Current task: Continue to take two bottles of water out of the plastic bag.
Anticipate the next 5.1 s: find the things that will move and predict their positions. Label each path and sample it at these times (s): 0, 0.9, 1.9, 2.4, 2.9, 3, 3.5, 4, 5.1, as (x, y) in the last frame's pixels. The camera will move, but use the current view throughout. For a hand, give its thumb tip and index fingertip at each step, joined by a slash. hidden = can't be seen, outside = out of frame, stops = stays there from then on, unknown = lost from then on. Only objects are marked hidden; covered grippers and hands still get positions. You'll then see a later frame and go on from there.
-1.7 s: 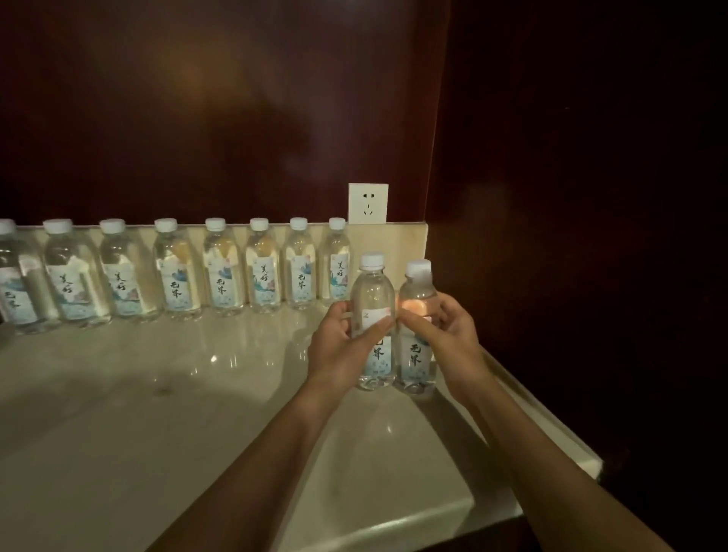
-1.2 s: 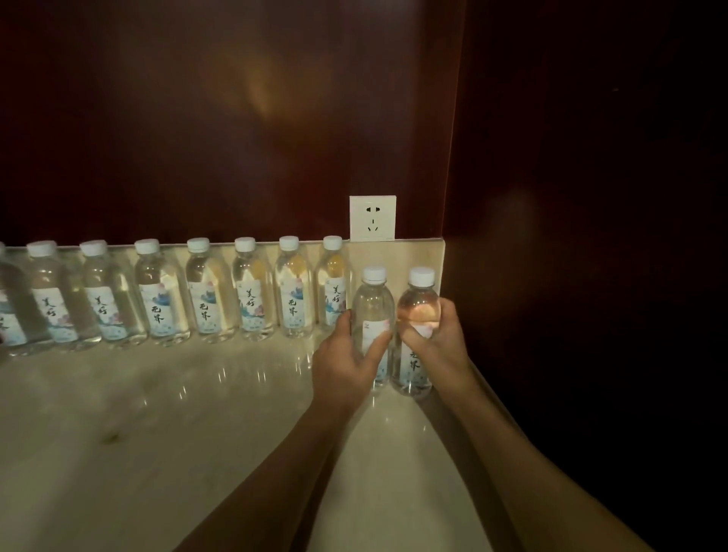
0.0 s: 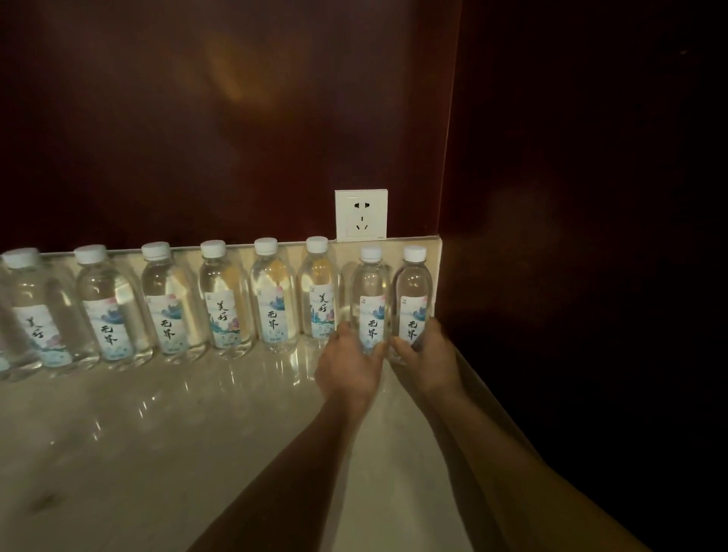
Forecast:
clear water bottle with white cap: (371, 305) (375, 290) stops
clear water bottle with white cap: (412, 305) (416, 288) stops
left hand: (384, 336)/(351, 325) (385, 321)/(360, 317) (385, 320)/(359, 318) (388, 321)/(360, 318) (384, 323)/(360, 320) (384, 323)/(360, 320) (382, 324)/(359, 319) (382, 323)/(359, 317) (376, 347)/(357, 341)
right hand: (394, 341)/(411, 332) (416, 306)/(413, 317) (400, 312)/(419, 313) (390, 322)/(426, 302) (394, 322)/(419, 309) (394, 324)/(418, 311) (392, 324)/(415, 310) (394, 324)/(417, 310) (405, 328)/(424, 316)

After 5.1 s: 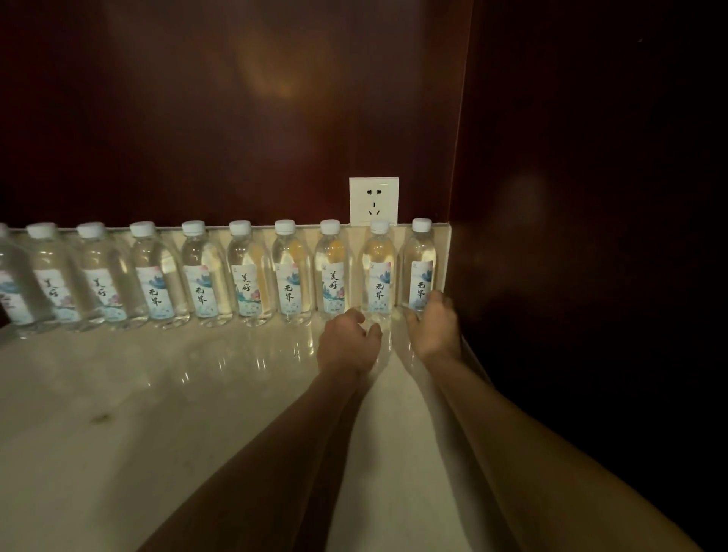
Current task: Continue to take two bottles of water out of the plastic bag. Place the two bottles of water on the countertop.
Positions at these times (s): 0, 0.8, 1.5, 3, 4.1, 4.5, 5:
left hand: (377, 323)/(362, 318) (196, 359)/(200, 346) unknown
right hand: (408, 309)/(428, 299) (275, 339)/(290, 343) unknown

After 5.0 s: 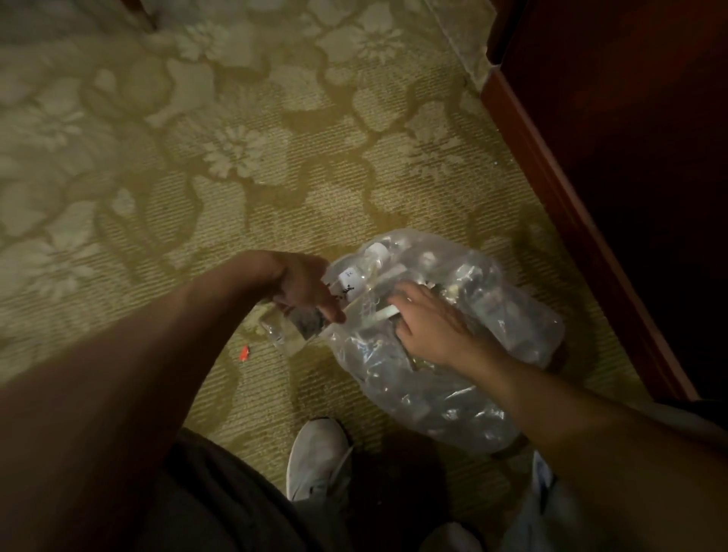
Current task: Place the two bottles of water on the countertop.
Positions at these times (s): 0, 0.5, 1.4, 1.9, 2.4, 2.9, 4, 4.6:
left hand: (345, 324)/(329, 318) (359, 318)/(337, 314) unknown
right hand: (396, 319)/(389, 298) (395, 336)/(408, 296) unknown

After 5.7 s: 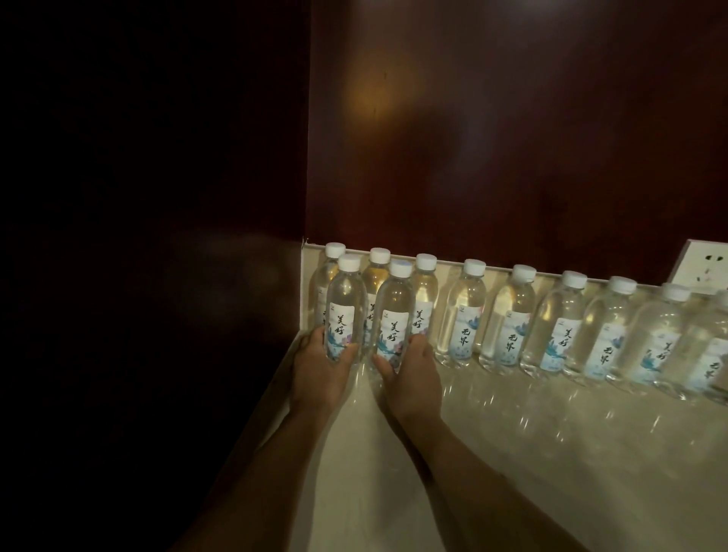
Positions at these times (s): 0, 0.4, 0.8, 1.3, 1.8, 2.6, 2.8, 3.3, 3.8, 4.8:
left hand: (353, 341)/(332, 323) (359, 346)/(330, 325) (359, 346)/(329, 324) (362, 348)/(333, 324) (358, 348)/(332, 327) (359, 347)/(331, 324) (365, 344)/(330, 325) (355, 351)/(329, 335) (348, 356)/(329, 345) outside
right hand: (375, 356)/(399, 344) (377, 356)/(402, 343) (379, 354)/(405, 345) (381, 354)/(405, 344) (382, 353)/(407, 343) (381, 354)/(404, 349) (381, 353)/(404, 348) (379, 356)/(401, 353) (388, 370)/(421, 352) outside

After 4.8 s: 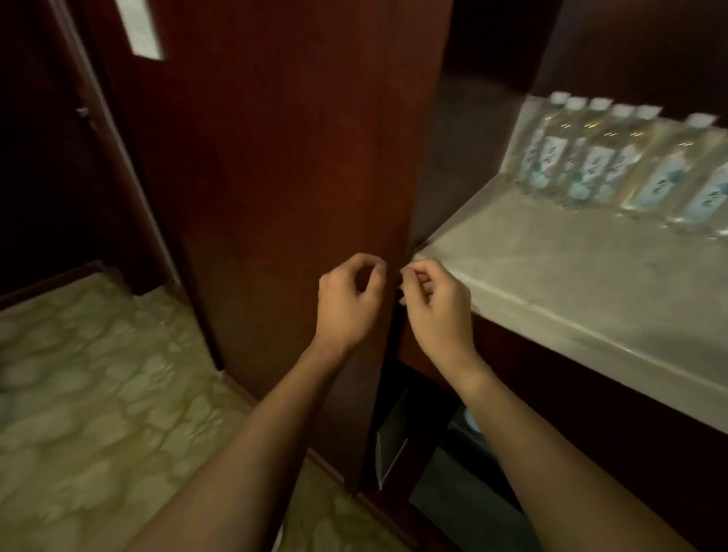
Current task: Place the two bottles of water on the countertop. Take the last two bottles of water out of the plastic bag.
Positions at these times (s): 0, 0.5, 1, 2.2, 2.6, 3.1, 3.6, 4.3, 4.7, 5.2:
clear water bottle with white cap: hidden hidden hidden hidden (206, 542) (197, 518) (161, 538) (169, 540) (164, 502) (154, 428)
clear water bottle with white cap: hidden hidden hidden hidden hidden hidden hidden (207, 518) (195, 483) (184, 398)
left hand: (380, 264)/(386, 266) (213, 406)/(216, 403) (163, 517)/(167, 518) (185, 545)/(187, 542) (188, 538)/(186, 534) (197, 531)/(189, 516) (171, 537)/outside (173, 526)/(175, 549) (164, 481)/(173, 500) (148, 423)/(171, 430)
right hand: (406, 269)/(402, 275) (239, 410)/(238, 414) (181, 506)/(187, 508) outside (193, 550)/(213, 541) (187, 493)/(203, 514) (188, 541)/(197, 548) (202, 516)/(208, 527) (192, 476)/(193, 490) (176, 418)/(186, 414)

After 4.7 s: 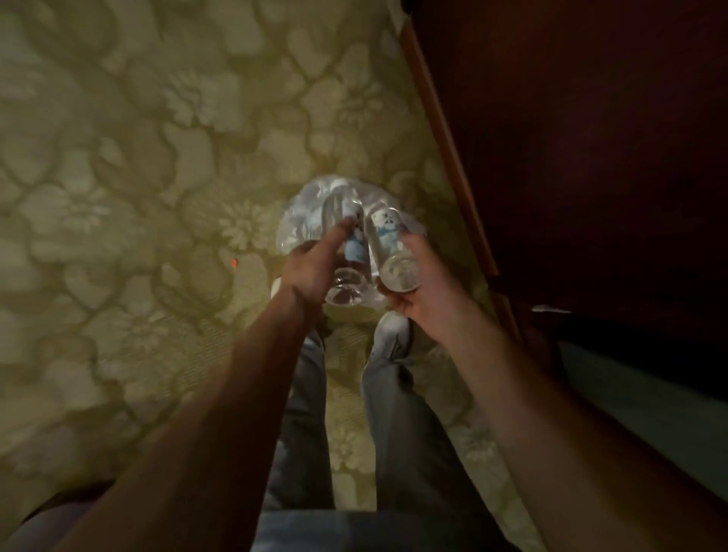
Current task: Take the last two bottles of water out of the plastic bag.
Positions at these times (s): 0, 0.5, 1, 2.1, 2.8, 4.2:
clear water bottle with white cap: (345, 248) (466, 180) hidden hidden hidden hidden
clear water bottle with white cap: (392, 245) (625, 121) hidden hidden hidden hidden
left hand: (352, 220)/(354, 248) (474, 157)/(490, 203) unknown
right hand: (395, 236)/(383, 247) (596, 211)/(556, 174) unknown

